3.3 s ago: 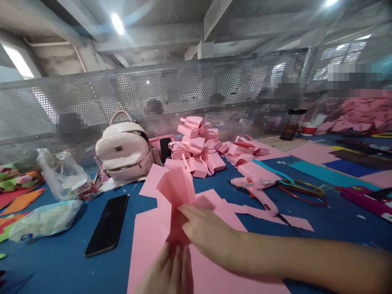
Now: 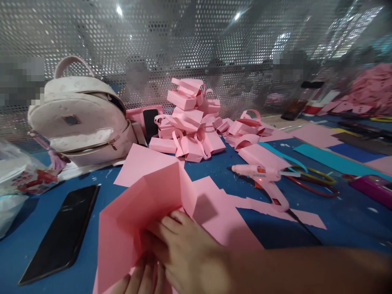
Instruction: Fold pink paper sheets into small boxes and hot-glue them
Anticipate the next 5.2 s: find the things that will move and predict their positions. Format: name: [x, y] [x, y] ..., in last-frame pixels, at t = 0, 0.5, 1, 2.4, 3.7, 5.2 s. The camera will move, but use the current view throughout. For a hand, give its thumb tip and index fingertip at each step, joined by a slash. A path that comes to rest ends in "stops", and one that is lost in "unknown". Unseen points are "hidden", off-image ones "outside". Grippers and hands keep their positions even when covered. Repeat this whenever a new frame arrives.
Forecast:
partly folded pink paper box: [147, 222] [154, 207] [165, 208] [161, 211] [167, 228] [166, 211]
right hand: [156, 264]/[148, 246] [164, 268]/[158, 254] [172, 266]/[161, 244] [182, 251]/[167, 231] [190, 257]/[174, 235] [174, 255]/[171, 245]

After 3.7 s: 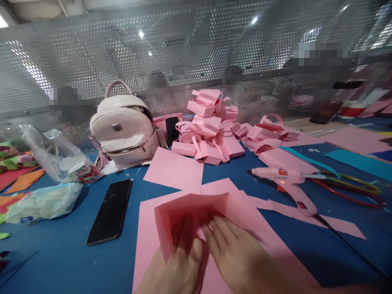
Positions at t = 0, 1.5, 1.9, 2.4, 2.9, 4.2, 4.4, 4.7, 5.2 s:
partly folded pink paper box: [191, 220] [190, 205] [188, 207] [192, 208] [190, 203] [194, 200] stops
pink hot glue gun: [285, 183] [285, 183] [285, 183] [306, 182] hidden [197, 223] [201, 224] [206, 225] [211, 228]
left hand: [184, 254]/[196, 235] [186, 261]/[193, 242] [177, 262]/[191, 245] [185, 276]/[197, 259] [186, 279]/[196, 264] [177, 282]/[188, 266] [177, 282]/[189, 265] [178, 282]/[188, 265] [182, 285]/[193, 259]
right hand: [213, 247]/[198, 226] [199, 241]/[195, 234] [306, 207]/[313, 213] [301, 200]/[286, 195] unknown

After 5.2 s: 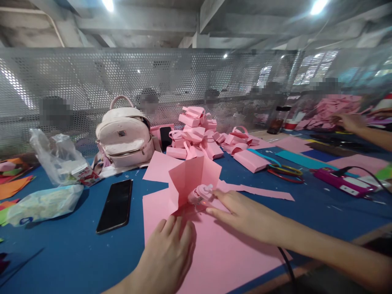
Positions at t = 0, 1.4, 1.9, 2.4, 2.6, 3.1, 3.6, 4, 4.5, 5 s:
pink hot glue gun: [204, 195] [212, 195] [213, 194] [210, 197] [205, 197] [201, 194] [196, 197] [192, 197] [199, 195] [207, 193]
right hand: [206, 206]/[202, 201] [214, 204]/[213, 202] [216, 204]/[215, 203] [215, 207]/[212, 199] [208, 206]/[204, 199] [204, 204]/[196, 199] [199, 209]/[194, 204] [193, 209]/[187, 207] [201, 207]/[196, 206] [209, 200]/[206, 200]

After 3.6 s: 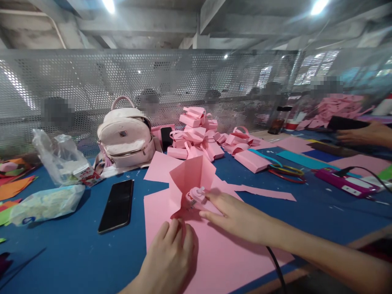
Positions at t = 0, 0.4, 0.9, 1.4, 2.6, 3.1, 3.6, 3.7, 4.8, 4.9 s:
partly folded pink paper box: [191, 185] [190, 184] [191, 184] [190, 186] [190, 185] [189, 187] [187, 188] [189, 185] [192, 176] [194, 177]
pink hot glue gun: [197, 197] [193, 197] [200, 195] [209, 192] [216, 194] [216, 198] [258, 167] [258, 167] [247, 172] [247, 172]
left hand: [185, 241]/[191, 227] [186, 240]/[190, 228] [185, 240]/[189, 229] [186, 240]/[189, 229] [186, 240]/[189, 228] [186, 240]/[189, 228] [181, 234]/[190, 223] [179, 226]/[188, 218] [184, 198]/[186, 202] [181, 196]/[184, 201]
right hand: [201, 209]/[195, 204] [194, 209]/[188, 206] [203, 207]/[197, 206] [210, 200]/[208, 200] [219, 204]/[214, 200] [223, 204]/[219, 196] [258, 173]/[272, 186] [256, 170]/[266, 182] [291, 170]/[282, 174] [282, 172]/[271, 176]

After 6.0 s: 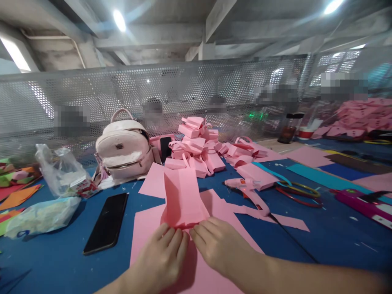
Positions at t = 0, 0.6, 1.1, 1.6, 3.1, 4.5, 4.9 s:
partly folded pink paper box: [183, 201] [180, 199] [190, 217] [191, 230] [199, 259] [189, 264] [190, 262]
left hand: [181, 243]/[188, 240] [178, 239]/[186, 234] [169, 222]/[173, 234] [177, 233]/[173, 241] [174, 236]/[170, 243] [162, 224]/[168, 226] [156, 227]/[163, 229]
right hand: [199, 233]/[195, 240] [197, 228]/[194, 235] [191, 231]/[195, 240] [192, 219]/[190, 232] [182, 217]/[173, 214] [193, 220]/[187, 224] [195, 221]/[191, 225]

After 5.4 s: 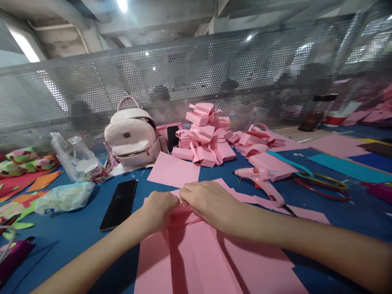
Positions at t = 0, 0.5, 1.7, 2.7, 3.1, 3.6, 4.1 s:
partly folded pink paper box: [196, 245] [197, 249] [197, 251] [197, 251] [199, 249] [202, 249] [211, 249]
left hand: [169, 215]/[171, 214] [165, 210]/[171, 215] [162, 210]/[167, 217] [160, 209]/[168, 216] [165, 210]/[170, 214] [172, 211]/[175, 214] [179, 209]/[180, 209]
right hand: [195, 204]/[190, 211] [189, 222]/[184, 232] [179, 233]/[178, 233] [188, 231]/[184, 239] [191, 227]/[185, 237] unknown

